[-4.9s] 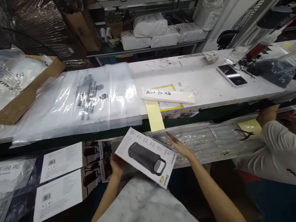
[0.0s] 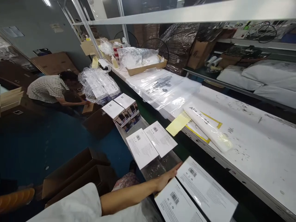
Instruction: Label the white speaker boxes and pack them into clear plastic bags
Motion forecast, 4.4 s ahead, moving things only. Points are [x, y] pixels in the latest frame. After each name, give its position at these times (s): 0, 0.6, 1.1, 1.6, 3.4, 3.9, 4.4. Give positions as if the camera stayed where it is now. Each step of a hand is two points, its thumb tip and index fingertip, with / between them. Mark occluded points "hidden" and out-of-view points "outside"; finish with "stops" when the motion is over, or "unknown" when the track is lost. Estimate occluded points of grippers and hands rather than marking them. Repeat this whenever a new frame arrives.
white speaker box: [207, 190] [200, 184] hidden hidden [190, 181] stops
white speaker box: [178, 205] hidden hidden hidden hidden [183, 217] [183, 217]
clear plastic bag: hidden hidden [158, 87] [150, 82] [120, 94] [99, 93] [84, 108]
left hand: [179, 172]/[185, 161] [191, 203]/[191, 171] [130, 75]/[132, 76] [136, 66]/[139, 65] [134, 60]/[133, 66] [106, 51]/[108, 56] [89, 93]/[88, 95]

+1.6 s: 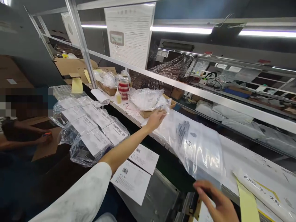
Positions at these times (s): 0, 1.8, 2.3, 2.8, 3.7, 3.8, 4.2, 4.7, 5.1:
clear plastic bag: [192, 142] [167, 171] [172, 215] outside outside outside [120, 212] outside [121, 194]
left hand: [164, 116]/[166, 114] [162, 110]/[159, 115] [149, 111]/[142, 111] [147, 217]/[133, 210] [114, 199]/[108, 203] [111, 202]/[110, 193] [105, 198]/[106, 202] [95, 179]/[86, 189] [119, 159]/[117, 162]
right hand: [196, 177]/[193, 177] [191, 130]/[186, 130] [202, 179]/[204, 182] outside outside unknown

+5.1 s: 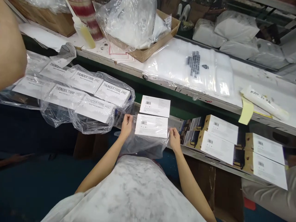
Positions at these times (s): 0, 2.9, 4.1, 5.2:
white speaker box: [152, 126] [157, 153] [174, 137] [174, 137]
clear plastic bag: [148, 139] [155, 161] [172, 139] [173, 138]
left hand: [133, 117]/[131, 120] [144, 127]/[147, 125] [157, 126]/[154, 119] [150, 121]/[144, 113]
right hand: [170, 128]/[169, 133] [176, 129]/[170, 133] [198, 124]/[199, 131] [206, 120]/[202, 127]

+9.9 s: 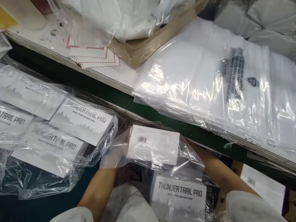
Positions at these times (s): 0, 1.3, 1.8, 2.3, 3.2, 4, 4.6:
white speaker box: [178, 199] [178, 199] [178, 199] [178, 199] [174, 200] [176, 198] [175, 211]
white speaker box: hidden hidden hidden [184, 185] [179, 172] [181, 171] [178, 205]
clear plastic bag: [178, 199] [178, 199] [178, 199] [178, 199] [175, 201] [176, 198] [176, 214]
clear plastic bag: hidden hidden hidden [181, 172] [177, 167] [180, 166] [174, 192]

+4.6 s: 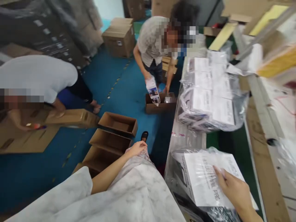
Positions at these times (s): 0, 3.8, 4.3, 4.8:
white speaker box: [199, 180] hidden [151, 128] [151, 121]
white speaker box: [229, 179] hidden [158, 132] [158, 124]
clear plastic bag: [194, 182] hidden [151, 129] [151, 121]
clear plastic bag: [227, 176] hidden [158, 132] [158, 124]
narrow open cardboard carton: [118, 125] [145, 119] [147, 121] [150, 116]
left hand: [147, 147]/[146, 147] [143, 129]/[142, 128] [140, 130]/[139, 129] [143, 127]/[143, 127]

